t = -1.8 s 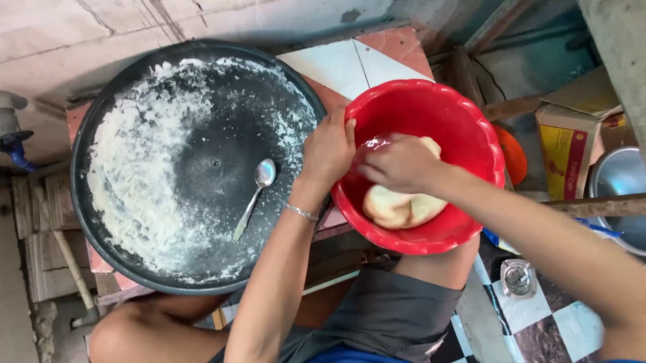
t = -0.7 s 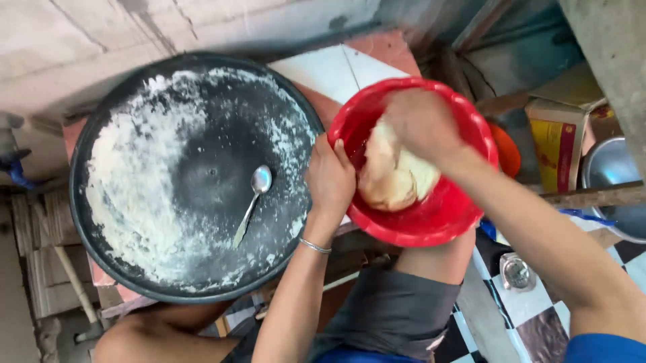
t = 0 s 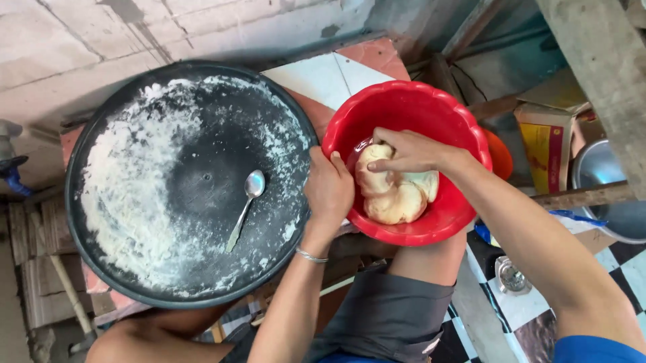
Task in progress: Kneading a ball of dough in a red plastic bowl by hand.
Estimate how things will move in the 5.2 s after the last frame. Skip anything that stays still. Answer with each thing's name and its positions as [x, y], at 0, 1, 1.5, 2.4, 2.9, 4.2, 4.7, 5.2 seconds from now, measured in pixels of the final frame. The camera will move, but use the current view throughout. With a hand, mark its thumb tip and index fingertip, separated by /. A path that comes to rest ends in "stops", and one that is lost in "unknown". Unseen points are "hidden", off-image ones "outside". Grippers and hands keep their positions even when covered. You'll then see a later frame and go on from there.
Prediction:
red plastic bowl: [407, 163] [399, 154] [397, 159] [405, 160] [401, 148] [411, 157] [412, 150] [398, 148]
ball of dough: [396, 187] [388, 171] [375, 168] [388, 187] [397, 174] [401, 181] [413, 164] [393, 155]
left hand: [335, 154]/[328, 155] [337, 115]/[330, 126] [323, 132]/[318, 142] [329, 150]/[328, 158] [327, 145]/[326, 154] [335, 134]/[333, 140] [340, 131]/[334, 138] [321, 138]/[318, 146]
right hand: [366, 169]/[372, 152] [350, 182]/[354, 176] [378, 126]/[398, 121] [357, 146]/[366, 152] [344, 180]/[359, 165] [344, 177]/[365, 176] [387, 214]/[388, 204] [339, 184]/[347, 174]

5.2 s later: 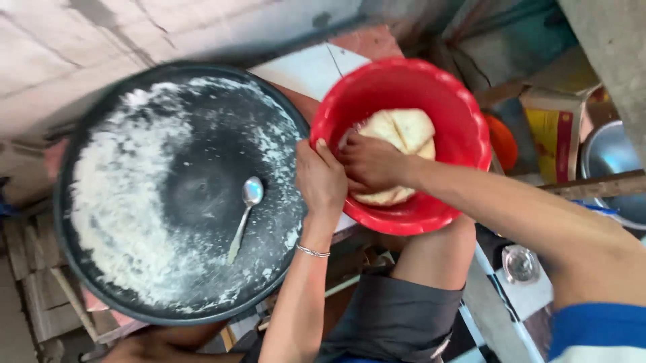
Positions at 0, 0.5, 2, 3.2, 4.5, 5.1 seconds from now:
red plastic bowl: [401, 146] [416, 158] [394, 135] [417, 156] [413, 158] [417, 168]
ball of dough: [396, 153] [404, 178] [378, 160] [418, 172] [401, 180] [403, 190]
left hand: [319, 141]/[316, 148] [334, 170]/[333, 169] [332, 178]/[324, 174] [346, 156]/[329, 156] [333, 160]/[326, 159] [334, 168]/[330, 168]
right hand: [340, 187]/[348, 174] [367, 131]/[396, 150] [340, 143]/[348, 127] [373, 202]/[383, 197] [350, 128]/[381, 150] [383, 142]/[389, 125]

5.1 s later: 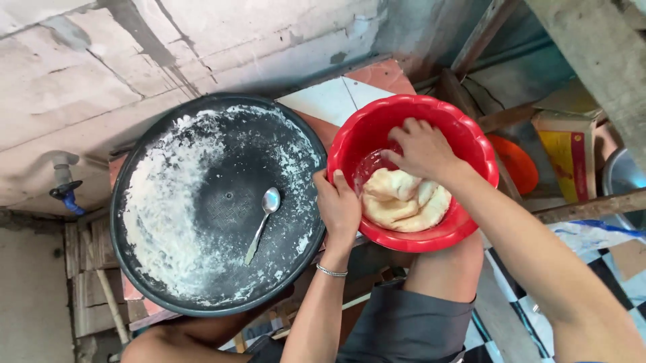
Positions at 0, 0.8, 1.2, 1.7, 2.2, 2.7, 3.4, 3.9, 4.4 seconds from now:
red plastic bowl: [413, 173] [415, 179] [407, 171] [393, 163] [404, 169] [410, 167] [389, 173] [386, 162] [399, 158]
ball of dough: [406, 199] [406, 204] [397, 198] [388, 187] [404, 191] [404, 192] [395, 196] [394, 189] [399, 176]
left hand: [338, 172]/[335, 173] [336, 166]/[333, 170] [330, 168]/[328, 172] [326, 187]/[322, 190] [381, 231]/[379, 236] [344, 126]/[341, 131] [317, 168]/[321, 171] [316, 165]/[321, 167] [328, 173]/[326, 177]
right hand: [386, 153]/[393, 139] [398, 182]/[398, 194] [377, 195]/[391, 179] [351, 167]/[360, 156] [364, 144]/[390, 153] [377, 150]/[398, 155] [369, 150]/[382, 157] [356, 166]/[376, 166] [349, 145]/[364, 140]

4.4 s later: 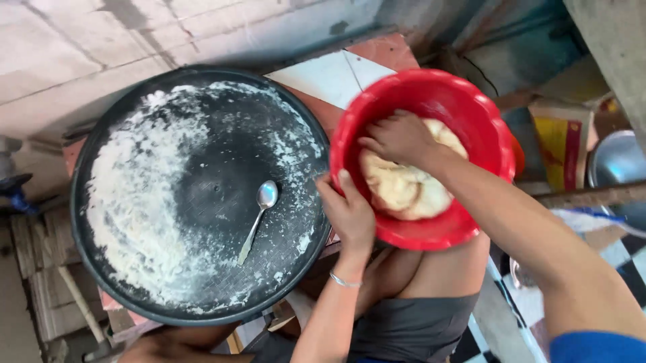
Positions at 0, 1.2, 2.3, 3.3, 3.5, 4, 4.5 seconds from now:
ball of dough: [412, 174] [412, 183] [415, 179] [422, 183] [438, 181] [442, 168] [424, 159]
left hand: [342, 174]/[338, 177] [353, 190]/[350, 191] [352, 178]/[349, 182] [356, 177]/[353, 180] [356, 178]/[352, 182] [359, 180]/[358, 186] [362, 183]/[357, 185]
right hand: [360, 140]/[373, 133] [409, 156]/[403, 144] [428, 151]/[416, 147] [363, 161]/[381, 156] [374, 196]/[384, 195] [398, 193]/[404, 182] [376, 183]/[376, 168]

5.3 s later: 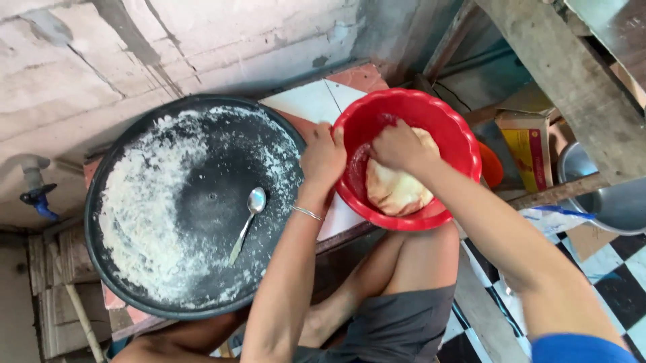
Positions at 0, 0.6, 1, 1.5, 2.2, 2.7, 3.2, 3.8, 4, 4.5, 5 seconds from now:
red plastic bowl: [406, 159] [406, 157] [393, 163] [394, 165] [389, 158] [390, 151] [396, 161] [393, 157] [388, 151] [401, 159] [402, 163]
ball of dough: [402, 177] [405, 177] [395, 185] [396, 188] [379, 179] [378, 169] [397, 180] [400, 164] [391, 160] [397, 184] [403, 191]
left hand: [338, 128]/[330, 131] [337, 138]/[335, 139] [325, 166]/[324, 172] [322, 166]/[325, 172] [321, 165]/[323, 167] [323, 162]/[318, 165] [328, 167]/[324, 171] [327, 164]/[326, 167] [326, 168]/[323, 170] [359, 197]/[352, 200] [370, 211]/[369, 219]
right hand: [371, 151]/[380, 150] [368, 131]/[379, 138] [371, 143]/[382, 139] [380, 142]/[392, 165] [345, 184]/[356, 168] [333, 151]/[345, 150] [352, 181]/[355, 189] [359, 205]/[371, 197] [344, 184]/[348, 177] [362, 143]/[384, 150] [375, 155]/[401, 161]

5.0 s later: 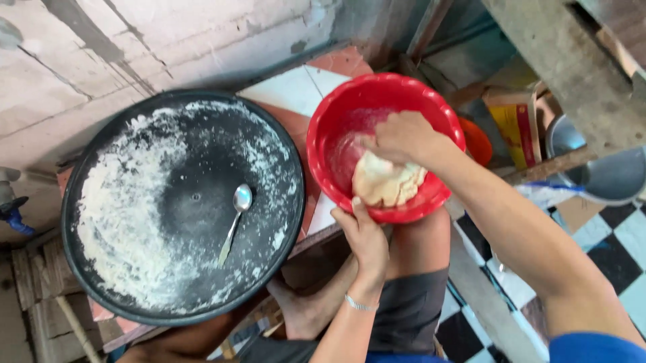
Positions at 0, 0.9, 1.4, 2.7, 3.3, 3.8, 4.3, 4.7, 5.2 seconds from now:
red plastic bowl: [387, 148] [379, 145] [368, 129] [366, 136] [361, 119] [338, 118] [338, 118] [361, 130] [363, 128]
ball of dough: [389, 177] [382, 175] [369, 161] [367, 155] [365, 140] [360, 157] [354, 156] [357, 160] [360, 160]
left hand: [356, 200]/[356, 209] [312, 152]/[309, 164] [301, 141]/[302, 148] [296, 150]/[295, 156] [297, 147]/[295, 151] unknown
right hand: [357, 143]/[385, 147] [371, 141]/[375, 151] [341, 178]/[342, 152] [348, 171]/[332, 159] [328, 166]/[334, 159] [325, 114]/[325, 118] [336, 127]/[338, 104] [343, 129]/[346, 120] [343, 121]/[350, 134]

